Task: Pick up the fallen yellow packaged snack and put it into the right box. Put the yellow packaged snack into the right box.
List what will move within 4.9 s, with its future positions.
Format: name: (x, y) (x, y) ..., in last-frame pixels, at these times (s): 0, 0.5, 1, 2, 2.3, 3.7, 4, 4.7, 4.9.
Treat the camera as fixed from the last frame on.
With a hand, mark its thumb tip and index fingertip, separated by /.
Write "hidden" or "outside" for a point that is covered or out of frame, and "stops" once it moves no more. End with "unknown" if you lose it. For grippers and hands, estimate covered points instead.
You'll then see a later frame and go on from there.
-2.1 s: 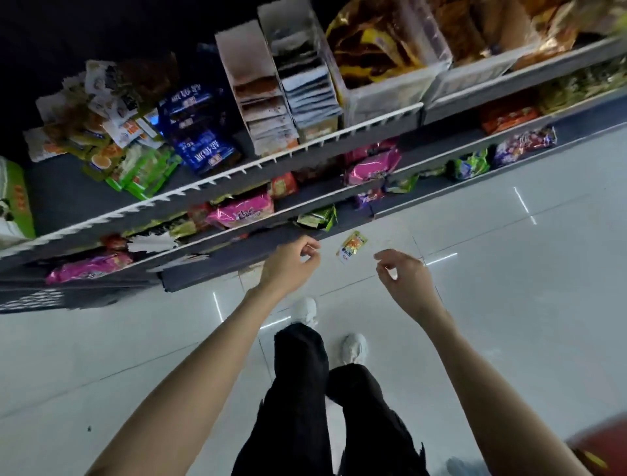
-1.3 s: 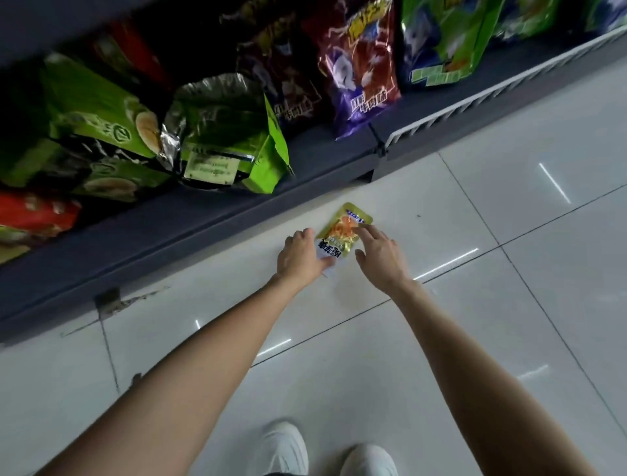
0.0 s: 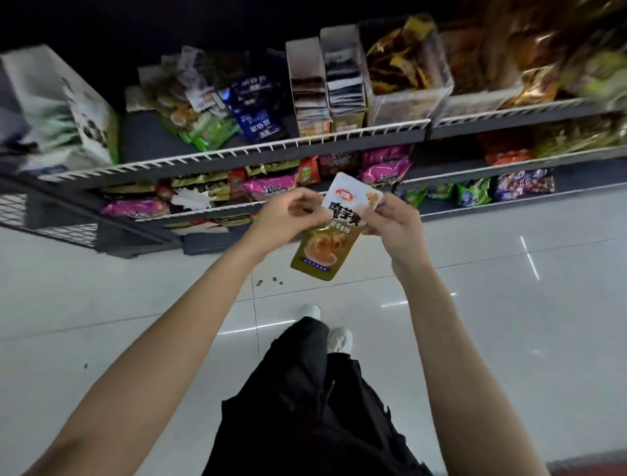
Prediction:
yellow snack packet with white top: (335, 228) (329, 89) (341, 20) hidden hidden hidden hidden hidden hidden
yellow snack packet with white top: (188, 110) (188, 110) (188, 110) (188, 110) (188, 110) (255, 103) (352, 27) (342, 29) (336, 45)
left hand: (333, 214)/(327, 201) (276, 58)/(278, 43) (299, 83)/(282, 64) (179, 126)/(172, 120) (188, 127)/(174, 113) (242, 107)/(247, 101) (316, 27)/outside (330, 63)/(337, 51) (328, 64)/(332, 48)
right hand: (357, 210)/(357, 207) (351, 84)/(353, 77) (369, 2)/outside (236, 105)/(225, 96) (231, 121)/(226, 103) (263, 104)/(273, 104) (384, 24)/(391, 49) (364, 27)/(350, 24) (348, 32)/(346, 42)

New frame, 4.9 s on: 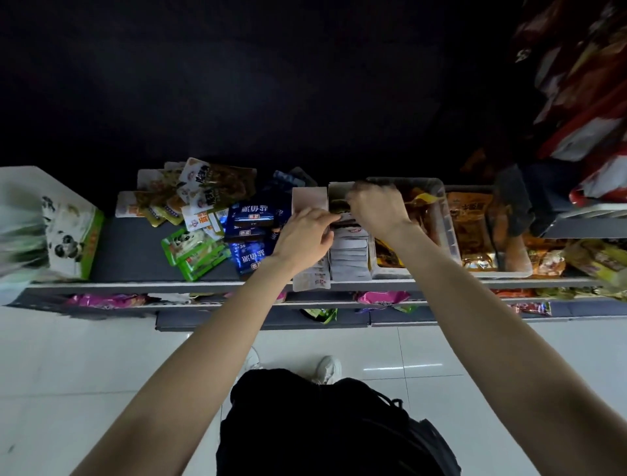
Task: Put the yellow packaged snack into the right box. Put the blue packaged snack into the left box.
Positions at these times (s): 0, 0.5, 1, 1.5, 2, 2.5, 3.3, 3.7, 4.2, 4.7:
yellow snack packet with white top: (218, 194) (218, 194) (218, 194) (199, 223) (171, 230) (341, 216) (347, 197) hidden hidden hidden
blue snack pouch: (250, 256) (250, 256) (250, 256) (250, 256) (250, 256) (250, 256) (250, 256) (264, 276) (248, 259) (97, 248)
left hand: (332, 228)/(338, 208) (175, 248)/(172, 237) (194, 254)/(178, 229) (154, 232)/(154, 233) (111, 212)/(113, 209) (258, 186)/(255, 164) (305, 227)/(294, 210) (264, 258)/(264, 239) (235, 267)/(234, 263) (23, 223)/(35, 206)
right hand: (357, 198)/(354, 201) (242, 234)/(233, 225) (198, 230)/(209, 205) (203, 263)/(191, 236) (160, 211)/(172, 185) (354, 227)/(356, 230) (367, 193)/(345, 183) (348, 224)/(336, 209) (281, 273)/(265, 255) (97, 240)/(110, 220)

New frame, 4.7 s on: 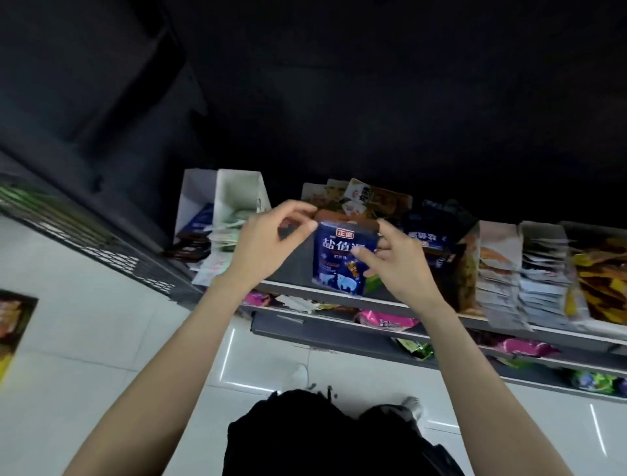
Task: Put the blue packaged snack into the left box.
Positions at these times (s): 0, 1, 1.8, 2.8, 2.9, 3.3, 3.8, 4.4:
blue snack pouch: (344, 253) (195, 221) stops
blue snack pouch: (427, 240) (427, 240) (427, 240) (421, 235) (419, 240) (431, 293) (515, 301) (599, 314)
left hand: (315, 223)/(315, 209) (183, 265)/(191, 258) (318, 261)/(320, 253) (400, 248)/(379, 212) (413, 251)/(396, 213) (425, 302)/(423, 277) (513, 313)/(525, 278) (573, 278)/(581, 268)
right hand: (353, 247)/(359, 230) (208, 226)/(211, 227) (381, 282)/(371, 270) (457, 232)/(452, 234) (470, 236)/(461, 237) (481, 280)/(486, 265) (551, 287)/(544, 285) outside

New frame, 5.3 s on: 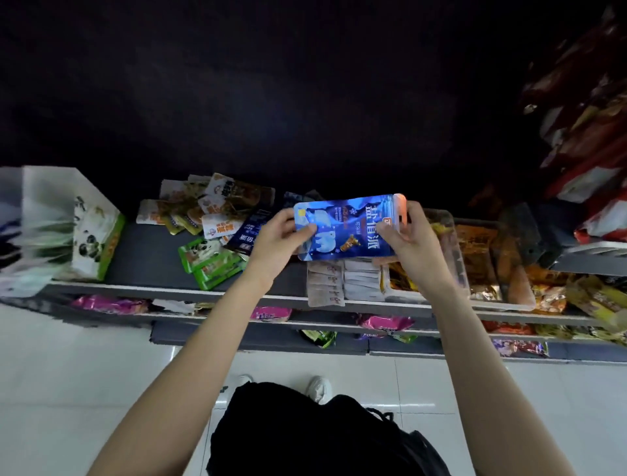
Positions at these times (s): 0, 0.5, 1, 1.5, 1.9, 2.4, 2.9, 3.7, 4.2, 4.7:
blue snack pouch: (350, 228) (83, 198) outside (4, 220) (8, 221) (8, 221) (8, 221) (8, 221) hidden hidden
blue snack pouch: (250, 233) (250, 233) (250, 233) (250, 233) (250, 233) (243, 230) (159, 255) (5, 187) (2, 214) (7, 217)
left hand: (310, 221)/(311, 217) outside outside outside (85, 249)/(96, 247) (201, 268)/(203, 252) (139, 259)/(139, 247) outside outside (138, 258)/(143, 247)
right hand: (378, 221)/(387, 208) (78, 198)/(82, 168) outside outside (215, 253)/(215, 242) (258, 254)/(244, 236) (190, 233)/(190, 225) (3, 182)/(6, 172) outside (225, 266)/(219, 260)

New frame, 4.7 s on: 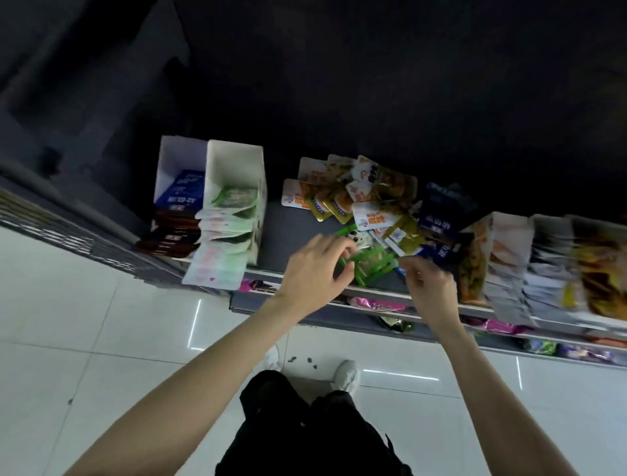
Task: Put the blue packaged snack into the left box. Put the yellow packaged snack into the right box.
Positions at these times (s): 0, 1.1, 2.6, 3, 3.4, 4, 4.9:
blue snack pouch: (446, 203) (380, 230) (230, 186) (192, 150) (173, 190) (182, 196) (182, 196)
yellow snack packet with white top: (403, 236) (403, 236) (403, 236) (403, 236) (403, 236) (403, 236) (455, 278)
left hand: (352, 261)/(352, 248) (357, 267)/(349, 242) (166, 231)/(185, 216) (182, 258)/(177, 241) (172, 253)/(172, 242) (370, 258)/(363, 238) (426, 263)/(424, 263)
right hand: (409, 270)/(399, 262) (362, 259)/(384, 229) (248, 170)/(250, 151) (195, 146)/(187, 127) (165, 203)/(178, 188) (418, 267)/(406, 255) (483, 277)/(504, 241)

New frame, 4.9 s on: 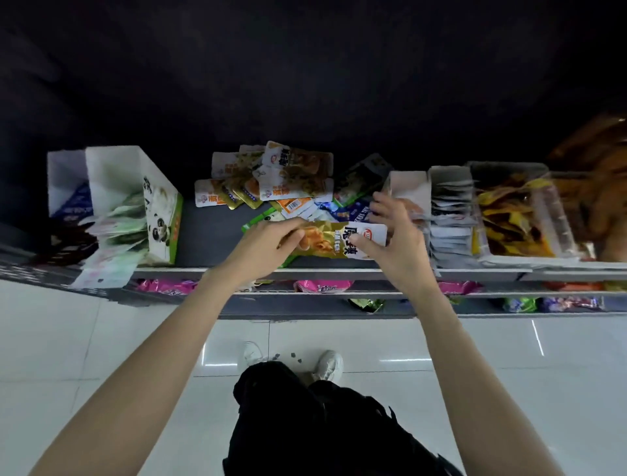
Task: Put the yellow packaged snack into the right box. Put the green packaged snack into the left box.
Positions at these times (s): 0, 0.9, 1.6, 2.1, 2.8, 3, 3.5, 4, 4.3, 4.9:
yellow snack packet with white top: (338, 240) (462, 179) (456, 175) (456, 175) (456, 175) (456, 175) hidden hidden hidden hidden
green snack packet: (293, 245) (293, 245) (293, 245) (293, 245) (299, 238) (301, 237) (232, 223) (82, 141) (60, 193) (70, 202)
left hand: (302, 230)/(308, 231) (444, 216)/(451, 189) (369, 217)/(373, 207) (298, 246)/(277, 213) (274, 240)/(277, 223) (287, 241)/(283, 227) (224, 266)/(223, 236) (103, 246)/(103, 216) (101, 241)/(106, 233) (124, 234)/(133, 225)
right hand: (352, 233)/(370, 195) (493, 184)/(476, 173) (436, 223)/(417, 212) (320, 244)/(326, 218) (315, 237)/(323, 223) (321, 230)/(327, 223) (242, 228)/(242, 216) (115, 149)/(134, 149) (104, 182)/(81, 176) (231, 236)/(225, 229)

